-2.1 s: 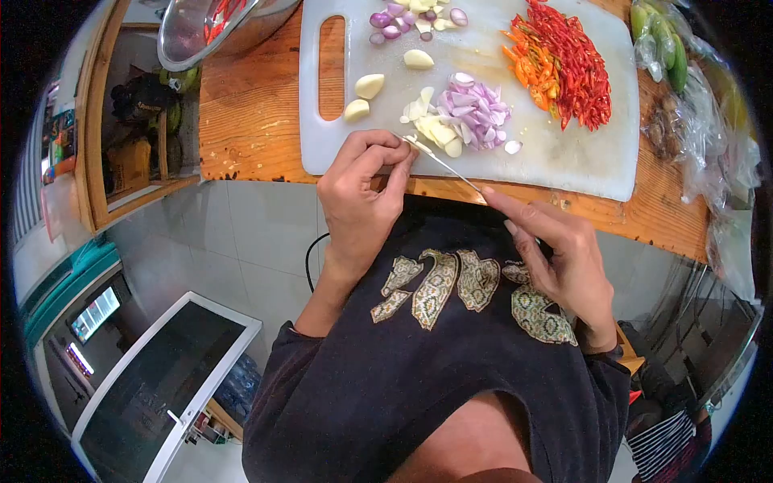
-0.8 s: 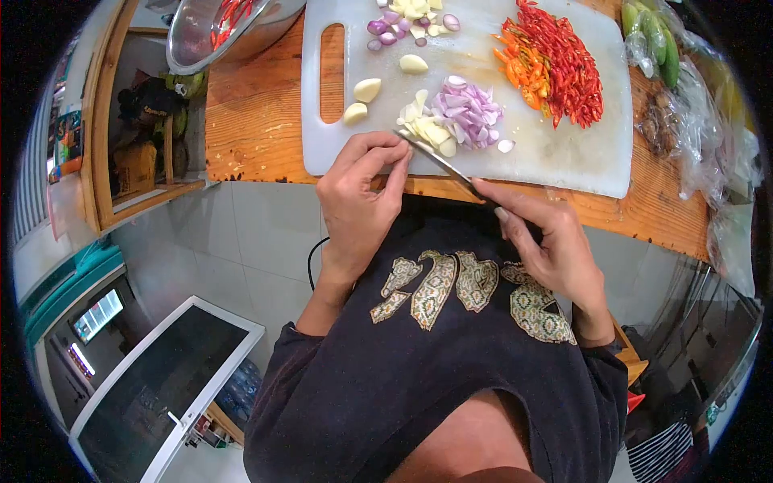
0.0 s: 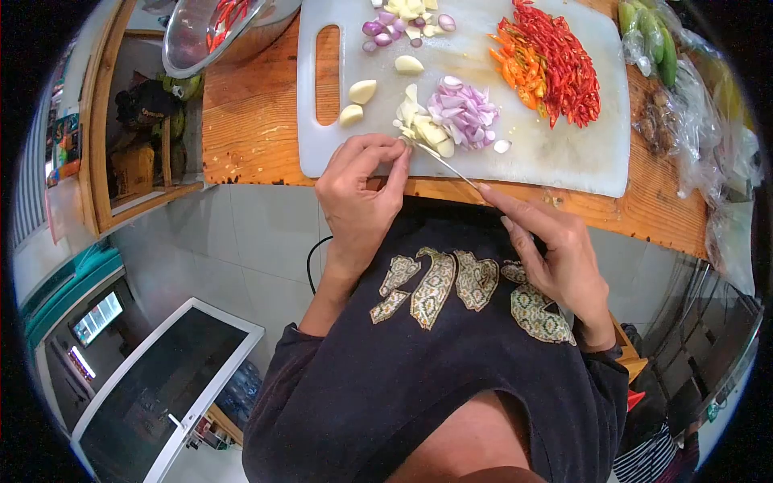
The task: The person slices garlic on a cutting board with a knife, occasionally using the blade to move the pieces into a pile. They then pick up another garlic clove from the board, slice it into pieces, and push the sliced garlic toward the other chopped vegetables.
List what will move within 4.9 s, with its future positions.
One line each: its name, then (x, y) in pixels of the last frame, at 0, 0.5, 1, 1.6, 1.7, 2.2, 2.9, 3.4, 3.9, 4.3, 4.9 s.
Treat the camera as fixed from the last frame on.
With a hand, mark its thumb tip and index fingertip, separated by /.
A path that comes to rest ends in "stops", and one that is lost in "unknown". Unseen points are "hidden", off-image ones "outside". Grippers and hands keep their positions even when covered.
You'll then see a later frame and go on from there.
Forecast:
right hand: (509, 229)/(487, 186) (521, 223)/(494, 184) (522, 218)/(493, 180) (523, 224)/(498, 183) (522, 225)/(495, 186) (514, 224)/(488, 183) (505, 213)/(480, 173) (522, 227)/(496, 188) (513, 226)/(484, 182) (527, 230)/(502, 198) (515, 214)/(490, 181)

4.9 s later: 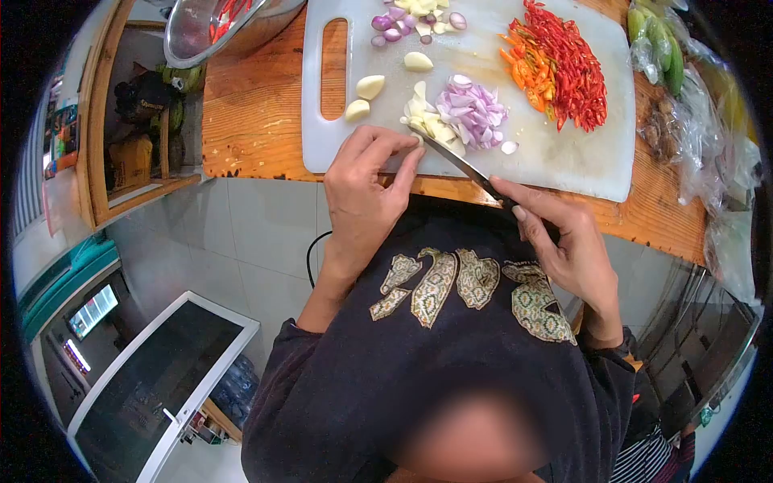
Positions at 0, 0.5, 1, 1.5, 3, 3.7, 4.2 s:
black-handled kitchen knife: (482, 182) (477, 183) (470, 182) (480, 188) (479, 190) (518, 173) (518, 172)
left hand: (416, 152)/(411, 144) (413, 153)/(412, 145) (415, 154)/(412, 146) (415, 149)/(409, 143) (413, 149)/(409, 142) (416, 134)/(410, 127) (448, 137)/(450, 122)
right hand: (521, 216)/(497, 182) (512, 229)/(491, 183) (507, 231)/(483, 188) (512, 228)/(492, 188) (513, 227)/(493, 188) (535, 214)/(538, 162) (536, 209)/(540, 160)

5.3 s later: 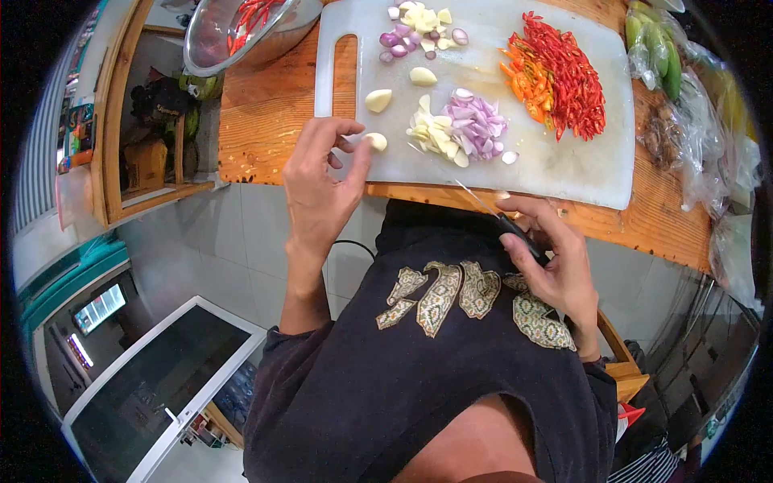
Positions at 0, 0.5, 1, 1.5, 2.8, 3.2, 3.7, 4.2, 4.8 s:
black-handled kitchen knife: (502, 219) (466, 199) (476, 201) (480, 207) (482, 195) (489, 196) (484, 198) (482, 198) (477, 196)
peeled garlic clove: (376, 141) (380, 148) (409, 157) (406, 163) (414, 155) stops
left hand: (361, 146)/(362, 133) (382, 160)/(373, 142) (409, 166)/(410, 150) (410, 174)/(411, 155) (415, 165)/(412, 152) stops
right hand: (506, 240)/(504, 206) (494, 243)/(479, 196) (503, 247)/(484, 197) (509, 257)/(489, 204) (516, 240)/(493, 191) (520, 242)/(499, 196) (515, 239)/(492, 192) (515, 238)/(491, 195) (509, 234)/(489, 190)

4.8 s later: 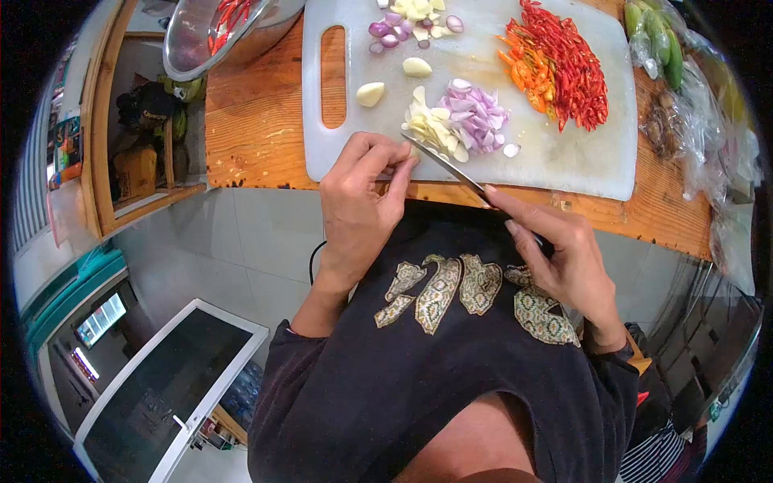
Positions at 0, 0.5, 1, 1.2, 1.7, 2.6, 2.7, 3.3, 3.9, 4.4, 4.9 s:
black-handled kitchen knife: (478, 192) (468, 183) (457, 177) (469, 187) (469, 184) (471, 182) (470, 181) (456, 174) (468, 180) (479, 177) (467, 176)
right hand: (512, 230)/(491, 186) (500, 218)/(478, 178) (489, 213)/(465, 171) (502, 220)/(481, 180) (505, 223)/(482, 180) (508, 220)/(486, 181) (506, 220)/(482, 180) (491, 210)/(467, 172) (504, 216)/(480, 177) (517, 209)/(492, 176) (503, 212)/(480, 173)

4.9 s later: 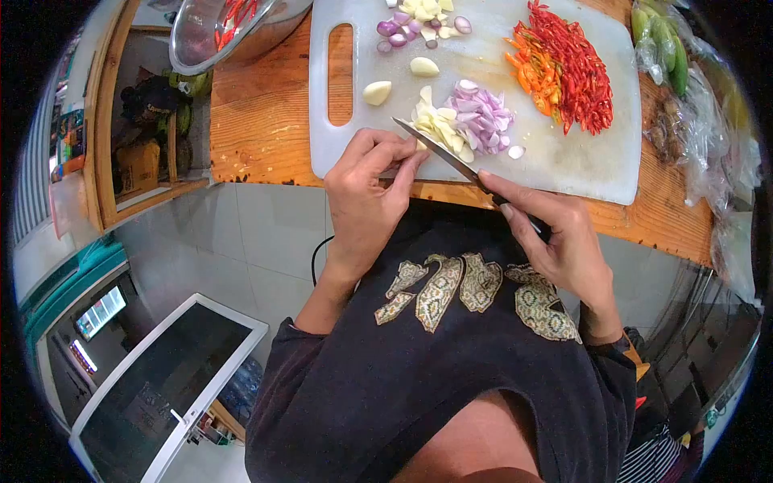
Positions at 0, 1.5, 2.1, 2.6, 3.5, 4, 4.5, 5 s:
black-handled kitchen knife: (472, 176) (481, 179) (467, 173) (483, 174) (536, 180) (565, 190) (543, 182) (478, 204)
peeled garlic clove: (420, 146) (422, 146) (420, 146) (411, 147) (418, 127) (423, 114) (400, 141) (403, 143)
left hand: (419, 155)/(413, 145) (420, 153)/(413, 145) (421, 154)/(414, 145) (409, 155)/(402, 148) (449, 144)/(469, 128) (420, 124)/(424, 106) (395, 157)/(384, 135) (400, 153)/(390, 141)
right hand: (507, 213)/(485, 174) (516, 214)/(496, 176) (499, 206)/(476, 170) (515, 212)/(493, 175) (555, 218)/(560, 169) (583, 230)/(586, 197) (557, 225)/(551, 179) (518, 250)/(499, 202)

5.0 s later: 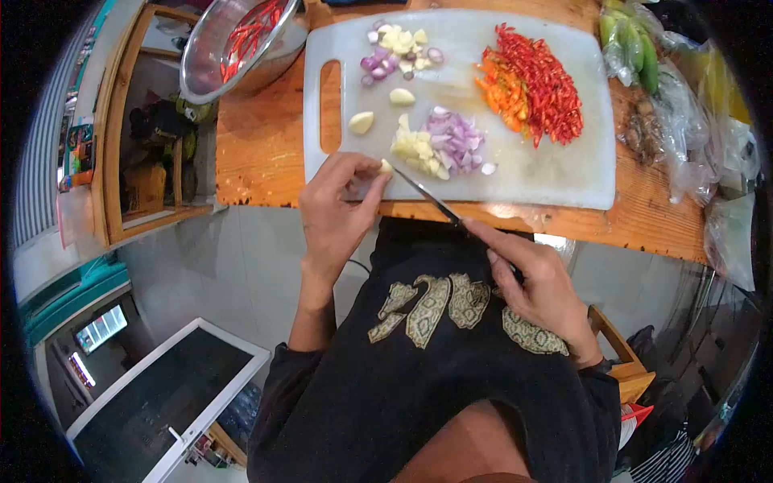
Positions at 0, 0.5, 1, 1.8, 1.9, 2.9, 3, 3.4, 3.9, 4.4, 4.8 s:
black-handled kitchen knife: (454, 219) (457, 208) (463, 203) (459, 200) (464, 201) (461, 202) (461, 202) (440, 190) (461, 201) (458, 200) (444, 195)
left hand: (383, 176)/(373, 165) (395, 173)/(391, 163) stops
right hand: (495, 260)/(473, 215) (486, 252)/(463, 205) (495, 246)/(474, 199) (490, 231)/(465, 193) (501, 236)/(476, 198) (496, 240)/(471, 197) (496, 241)/(471, 198) (476, 222)/(450, 185) (497, 233)/(470, 194) (495, 237)/(469, 197) (480, 228)/(455, 190)

